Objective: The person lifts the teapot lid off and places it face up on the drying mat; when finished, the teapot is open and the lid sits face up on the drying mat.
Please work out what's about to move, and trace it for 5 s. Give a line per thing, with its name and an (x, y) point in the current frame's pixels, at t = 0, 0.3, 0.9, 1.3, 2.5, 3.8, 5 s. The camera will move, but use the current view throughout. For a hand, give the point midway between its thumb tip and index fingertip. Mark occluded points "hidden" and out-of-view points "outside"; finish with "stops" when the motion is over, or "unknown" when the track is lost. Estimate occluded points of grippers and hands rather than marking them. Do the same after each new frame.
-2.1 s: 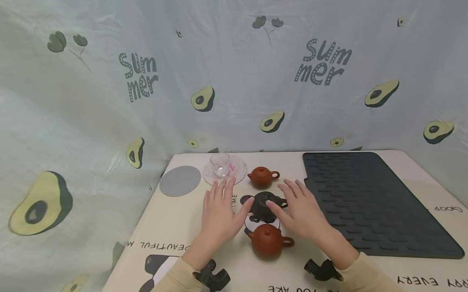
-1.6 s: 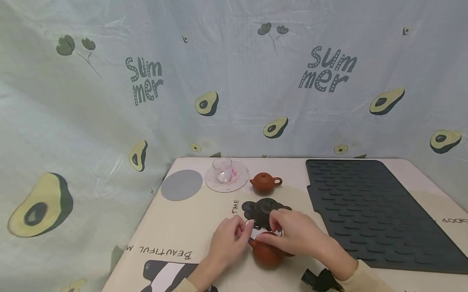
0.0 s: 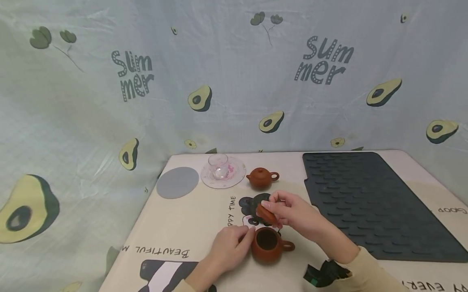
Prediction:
large brown clay teapot lid: (267, 215) (270, 201) (276, 196) (296, 183) (371, 174) (409, 186) (405, 186)
right hand: (264, 207) (265, 191) (274, 184) (296, 171) (365, 174) (406, 185) (405, 187)

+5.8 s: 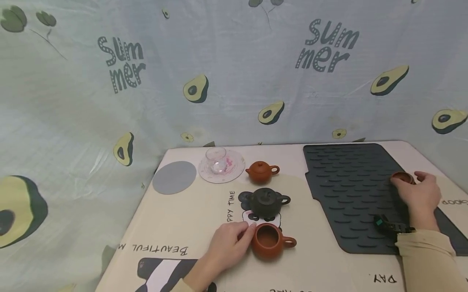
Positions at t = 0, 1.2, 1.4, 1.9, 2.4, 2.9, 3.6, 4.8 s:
black teapot lid: (266, 195) (266, 195) (266, 195) (266, 195) (265, 197) (265, 197) (264, 196) (271, 170)
left hand: (247, 233) (245, 232) (245, 232) (243, 205) (247, 198) stops
right hand: (407, 176) (284, 162) (271, 171) (267, 191) (265, 196) (264, 195) (262, 195) (272, 171)

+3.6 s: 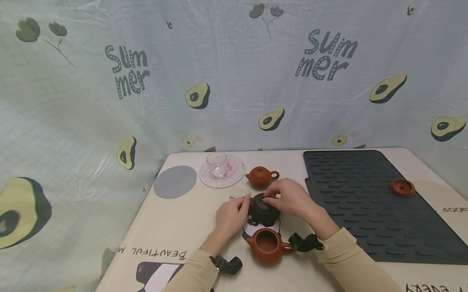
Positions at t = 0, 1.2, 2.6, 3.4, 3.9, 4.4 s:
black teapot lid: (264, 201) (271, 175) (278, 166) (284, 158) (296, 158) (310, 153)
right hand: (262, 200) (271, 176) (282, 160) (290, 154) (287, 162) (302, 153)

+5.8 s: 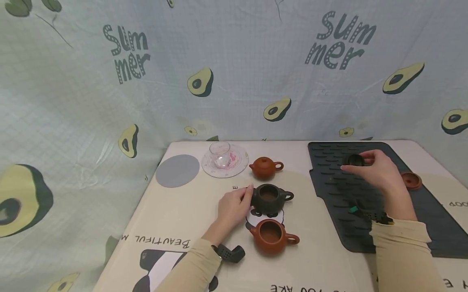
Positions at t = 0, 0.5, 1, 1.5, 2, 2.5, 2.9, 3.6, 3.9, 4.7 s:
black teapot lid: (355, 161) (366, 171) (373, 179) (374, 181) stops
right hand: (352, 159) (364, 172) (372, 178) (373, 183) (373, 181) (374, 176) (374, 168) (365, 162) (348, 161) (307, 161)

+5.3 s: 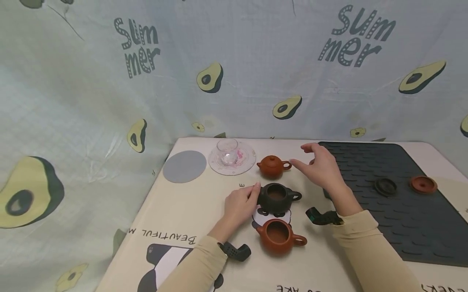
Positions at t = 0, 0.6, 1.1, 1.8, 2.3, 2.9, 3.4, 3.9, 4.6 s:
small brown clay teapot lid: (271, 161) (271, 161) (271, 161) (271, 161) (272, 161) (273, 160) (274, 155) (282, 143) (290, 141)
left hand: (257, 191) (256, 192) (247, 185) (252, 165) stops
right hand: (294, 155) (275, 150) (271, 154) (270, 157) (268, 160) (270, 161) (273, 152) (283, 141) (291, 138)

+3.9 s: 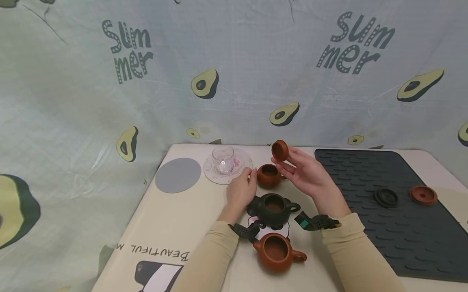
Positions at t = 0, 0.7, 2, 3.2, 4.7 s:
small brown clay teapot lid: (280, 151) (288, 149) (303, 143) (318, 145) (322, 148)
right hand: (281, 148) (290, 145) (306, 139) (310, 141) (311, 147)

